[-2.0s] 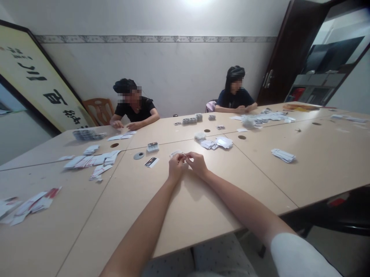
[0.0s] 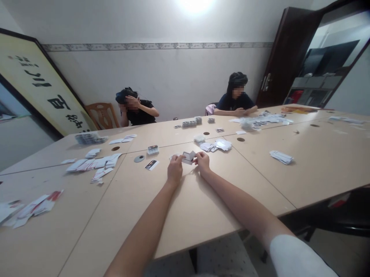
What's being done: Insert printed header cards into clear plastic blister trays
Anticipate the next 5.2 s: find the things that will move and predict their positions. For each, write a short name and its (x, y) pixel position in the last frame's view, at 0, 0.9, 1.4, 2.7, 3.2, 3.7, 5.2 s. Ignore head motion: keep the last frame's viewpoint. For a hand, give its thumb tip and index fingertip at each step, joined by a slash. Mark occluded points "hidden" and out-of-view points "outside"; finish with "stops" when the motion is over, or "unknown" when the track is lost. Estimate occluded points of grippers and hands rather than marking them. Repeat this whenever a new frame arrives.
black printed header card: (187, 158) (190, 162) (186, 163) (172, 151) (172, 151) (172, 150) (173, 147)
clear plastic blister tray: (173, 158) (173, 158) (173, 158) (173, 158) (173, 158) (179, 161) (186, 162)
white backing paper: (192, 155) (201, 155) (189, 161) (196, 153) (192, 159) (205, 147) (206, 147)
left hand: (180, 161)/(186, 158) (183, 162)/(187, 161) (186, 166)/(189, 161) (181, 163)/(173, 154) (183, 163)/(173, 152) (184, 166)/(173, 153) (184, 161)/(176, 150)
right hand: (197, 155)/(196, 156) (203, 150)/(203, 151) (187, 159)/(186, 158) (197, 158)/(196, 152) (196, 160)/(193, 156) (210, 145)/(207, 147) (187, 155)/(185, 155)

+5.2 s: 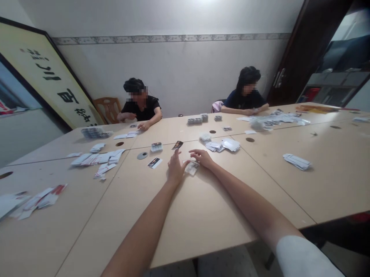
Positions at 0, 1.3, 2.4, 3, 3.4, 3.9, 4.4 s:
black printed header card: (177, 145) (202, 145) (197, 107) (186, 119) (180, 119) (207, 112) (215, 110)
clear plastic blister tray: (191, 168) (191, 168) hidden (131, 123) (160, 125) (190, 123) (198, 119)
left hand: (188, 160)/(180, 148) (192, 172)/(190, 158) (180, 139)/(175, 110) (159, 137)/(147, 118) (176, 147)/(176, 125) (195, 142)/(205, 131) (197, 139)/(203, 137)
right hand: (192, 154)/(190, 153) (202, 147)/(203, 146) (197, 103)/(198, 109) (187, 115)/(196, 113) (190, 113)/(184, 118) (207, 109)/(203, 115) (206, 114)/(206, 112)

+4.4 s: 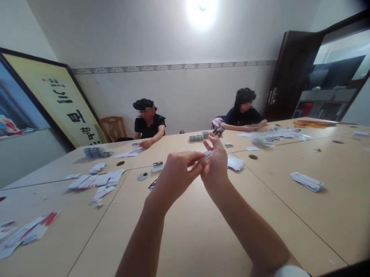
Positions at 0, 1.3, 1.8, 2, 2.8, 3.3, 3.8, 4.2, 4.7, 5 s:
black printed header card: (218, 132) (199, 131) (192, 137) (191, 138) (185, 144) (186, 142) stops
clear plastic blister tray: (206, 156) (185, 147) (188, 157) (191, 154) (184, 161) (186, 159) stops
left hand: (202, 164)/(208, 161) (184, 155)/(186, 145) (160, 147)/(159, 135) (153, 151)/(157, 143) (162, 158)/(170, 156) (169, 157)/(178, 152) (172, 154)/(176, 154) (173, 155)/(176, 157) (175, 157)/(178, 156) (178, 158)/(180, 157)
right hand: (210, 137)/(209, 134) (192, 144)/(203, 137) (198, 147)/(200, 142) (200, 145)/(199, 143) (190, 151)/(194, 149) (191, 150)/(194, 148) (192, 150)/(193, 148) (192, 150)/(193, 147) (191, 150)/(188, 146) (191, 150)/(188, 146)

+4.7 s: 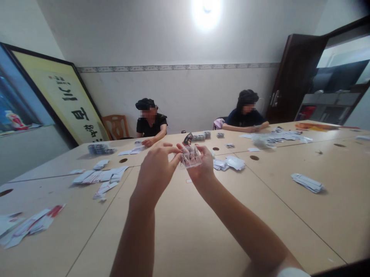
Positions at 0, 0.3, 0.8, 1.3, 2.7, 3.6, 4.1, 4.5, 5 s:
black printed header card: (188, 138) (188, 138) (188, 139) (188, 140) (193, 136) (200, 136) (200, 138) (203, 126) (204, 112)
clear plastic blister tray: (191, 156) (192, 157) (191, 157) (191, 157) (192, 156) (187, 154) (189, 147) (189, 146) (186, 154)
left hand: (180, 154)/(182, 153) (182, 155)/(184, 154) (183, 156)/(185, 155) (182, 155)/(185, 155) (175, 148)/(179, 136) (200, 156)/(192, 127) (190, 148)/(193, 132) (183, 144)/(176, 124) (188, 153)/(181, 129)
right hand: (195, 147)/(192, 143) (195, 147)/(191, 144) (195, 147)/(190, 143) (195, 148)/(194, 146) (199, 145)/(199, 142) (197, 138)/(207, 134) (195, 138)/(208, 138) (197, 135)/(219, 124) (195, 142)/(222, 108)

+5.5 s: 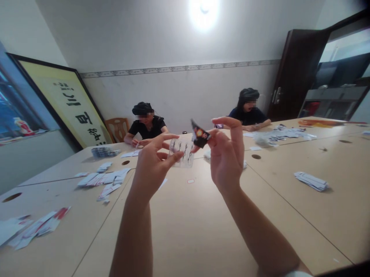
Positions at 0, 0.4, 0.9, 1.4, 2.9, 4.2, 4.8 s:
black printed header card: (200, 135) (204, 171) (200, 154) (223, 99) (206, 115) (204, 117) (206, 119)
clear plastic blister tray: (182, 152) (182, 152) (190, 149) (193, 155) (203, 157) (204, 160) (204, 162)
left hand: (186, 152)/(179, 138) (188, 151)/(179, 140) (194, 150)/(180, 141) (188, 148)/(183, 144) (204, 159)/(198, 149) (207, 161)/(201, 152) (207, 163)/(201, 154)
right hand: (211, 134)/(207, 116) (197, 174)/(198, 164) (198, 151)/(206, 150) (210, 138)/(218, 112) (192, 153)/(207, 125) (192, 154)/(209, 120) (196, 156)/(213, 116)

